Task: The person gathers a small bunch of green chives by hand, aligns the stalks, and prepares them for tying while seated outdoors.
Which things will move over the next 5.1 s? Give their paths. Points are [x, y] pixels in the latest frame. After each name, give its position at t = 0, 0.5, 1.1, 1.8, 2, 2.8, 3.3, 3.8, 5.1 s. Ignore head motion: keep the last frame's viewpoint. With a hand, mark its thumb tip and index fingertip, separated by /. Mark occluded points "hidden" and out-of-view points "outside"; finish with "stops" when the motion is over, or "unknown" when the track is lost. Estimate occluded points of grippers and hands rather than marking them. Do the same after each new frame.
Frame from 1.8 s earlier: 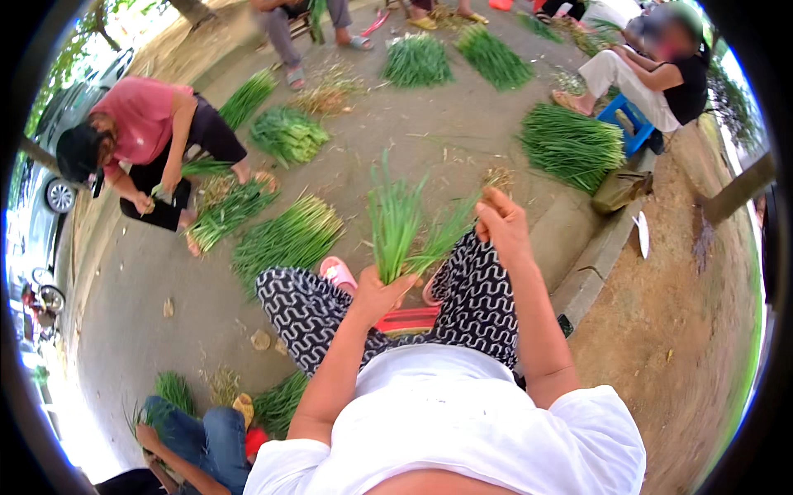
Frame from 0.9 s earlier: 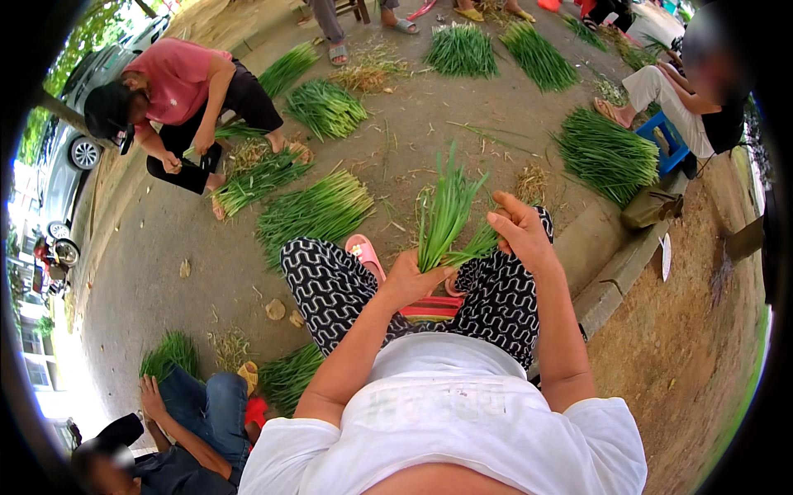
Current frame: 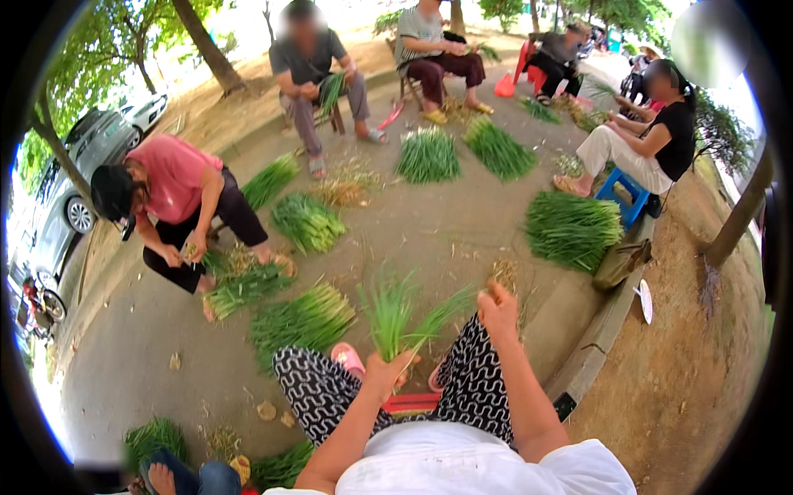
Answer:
bunch of green chives: [392, 322] [379, 317] [413, 330] [405, 334] [398, 332] [358, 333] [366, 332] [387, 326] [333, 332]
left hand: [410, 353]/[411, 354] [399, 339]/[401, 340] [431, 352]/[432, 355] [421, 348]/[426, 346] [414, 347]/[418, 343] [374, 334]/[380, 334] [384, 334]/[387, 335] [400, 340]/[403, 337] [353, 333]/[356, 332]
right hand: [481, 297]/[486, 284] [426, 355]/[426, 355] [428, 344]/[422, 357] [424, 338]/[423, 351] [428, 334]/[423, 345] [490, 307]/[484, 309] [433, 339]/[437, 349] [410, 367]/[410, 366] [539, 313]/[527, 309]

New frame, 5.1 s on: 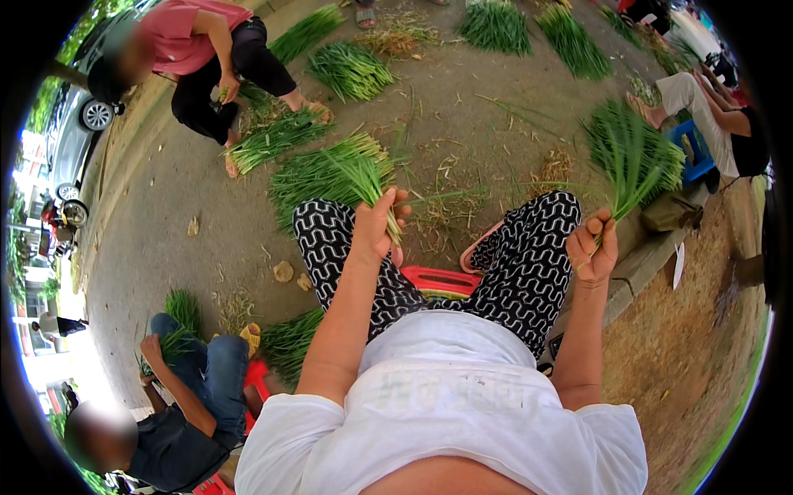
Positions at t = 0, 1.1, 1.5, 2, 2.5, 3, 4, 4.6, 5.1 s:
bunch of green chives: [369, 186] [437, 181] [426, 179] [405, 181] [445, 201] [436, 205] [459, 213] [483, 202] [450, 197]
left hand: [391, 190]/[395, 190] [443, 196]/[459, 200] [433, 191]/[448, 194] [423, 192]/[433, 192] [446, 217]/[458, 218] [434, 214]/[449, 214] [463, 225]/[471, 231] [450, 212]/[459, 210] [480, 228]/[476, 221]
right hand: [612, 222]/[603, 212] [449, 221]/[459, 236] [466, 214]/[469, 227] [487, 205]/[492, 205] [444, 245]/[449, 253] [440, 254]/[447, 267] [452, 261]/[445, 255] [471, 229]/[467, 232] [470, 243]/[472, 234]

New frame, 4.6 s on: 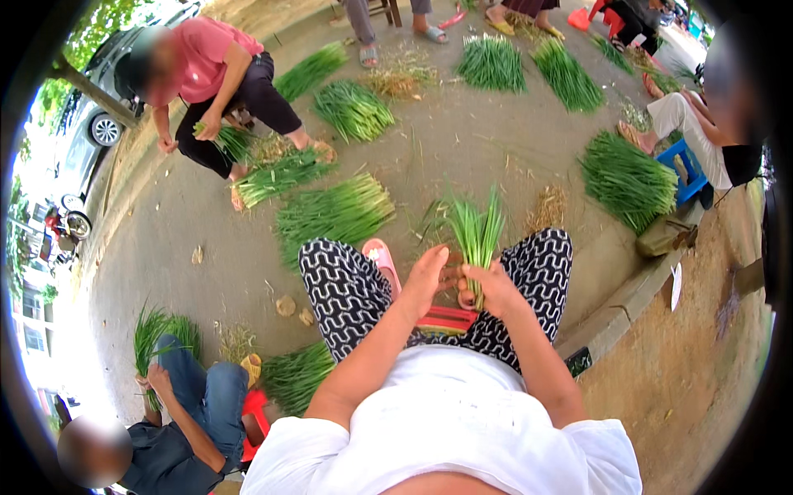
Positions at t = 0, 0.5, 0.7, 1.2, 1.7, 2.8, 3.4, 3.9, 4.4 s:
bunch of green chives: [477, 241] [447, 238] [422, 241] [391, 215] [419, 221] [407, 220] [424, 224] [404, 227] [411, 223]
left hand: [446, 252]/[455, 250] [474, 266]/[471, 259] [461, 258]/[462, 255] [448, 240]/[450, 228] [460, 249]/[465, 239] [450, 237]/[455, 227] [462, 253]/[466, 245] [443, 240]/[446, 231] [460, 251]/[465, 244]
right hand: [466, 267]/[463, 270] [465, 280]/[468, 271] [459, 285]/[459, 271] [496, 238]/[478, 236] [469, 258]/[459, 251] [484, 258]/[489, 242] [471, 258]/[461, 258] [511, 239]/[503, 247] [462, 268]/[456, 280]

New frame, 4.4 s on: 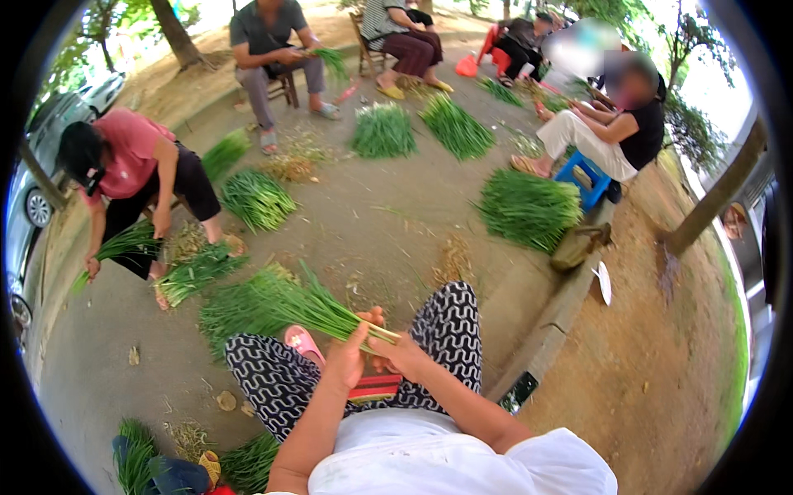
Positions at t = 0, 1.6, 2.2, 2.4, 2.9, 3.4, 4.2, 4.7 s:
bunch of green chives: [316, 309] [326, 311] [295, 326] [300, 332] [306, 327] [306, 325] [288, 316] [288, 309]
left hand: [365, 326]/[369, 318] [361, 317]/[367, 309] [315, 321]/[327, 314] [312, 326]/[320, 320] [320, 324]/[327, 319] [331, 326]/[338, 323] [334, 323]/[336, 319] [335, 311]/[338, 303]
right hand: [371, 340]/[369, 351] [383, 324]/[371, 322] [513, 335]/[508, 334] [502, 406]/[506, 402] [461, 440]/[470, 433] [459, 443]/[467, 437] [466, 437]/[467, 430] [499, 376]/[505, 373]

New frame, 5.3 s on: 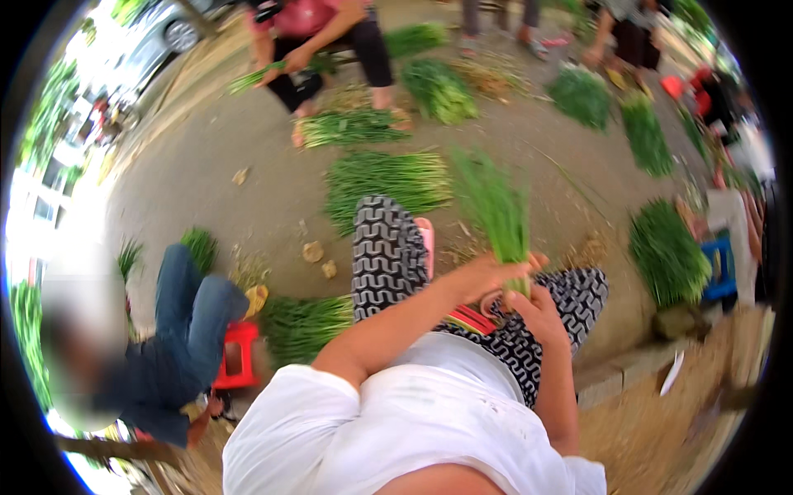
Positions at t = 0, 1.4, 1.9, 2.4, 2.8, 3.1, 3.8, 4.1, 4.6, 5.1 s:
bunch of green chives: [506, 225] [498, 245] [502, 226] [539, 244] [508, 234] [511, 237] [501, 242] [505, 251] [496, 240] [496, 247]
left hand: [527, 269]/[535, 267] [496, 195]/[498, 207] [433, 162]/[442, 165] [474, 210]/[465, 203] [515, 246]/[522, 249] [517, 256]/[521, 261] [526, 269]/[528, 279] [531, 271]/[533, 284] [524, 256]/[526, 267] [485, 194]/[491, 206]
right hand: [511, 297]/[505, 296] [501, 321]/[498, 319] [535, 310]/[532, 305] [530, 273]/[525, 272] [506, 283]/[504, 274] [507, 280]/[505, 277] [497, 289]/[495, 288] [498, 295]/[494, 296] [482, 293]/[478, 295] [508, 303]/[502, 304]

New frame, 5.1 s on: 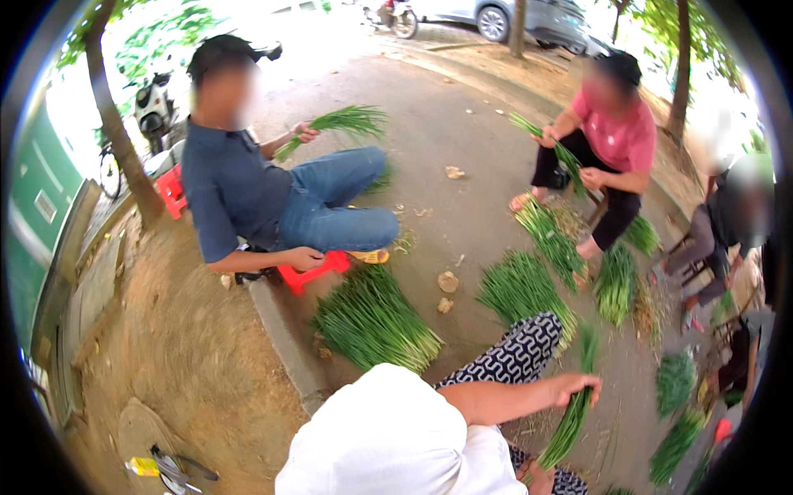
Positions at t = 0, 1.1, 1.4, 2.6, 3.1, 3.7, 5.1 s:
bunch of green chives: [574, 415] [587, 420] [587, 414] [584, 404] [582, 402] [574, 378] [570, 402]
left hand: [601, 380]/[596, 390] [582, 445]/[574, 450] [579, 444]/[577, 445] [583, 425]/[584, 428] [582, 421]/[583, 424] [583, 392]/[583, 395] [572, 413]/[574, 413]
right hand: [543, 451]/[536, 449] [561, 447]/[553, 443] [553, 440]/[545, 437] [539, 426]/[533, 425] [536, 425]/[531, 425] [528, 436]/[524, 436] [511, 377]/[526, 371]

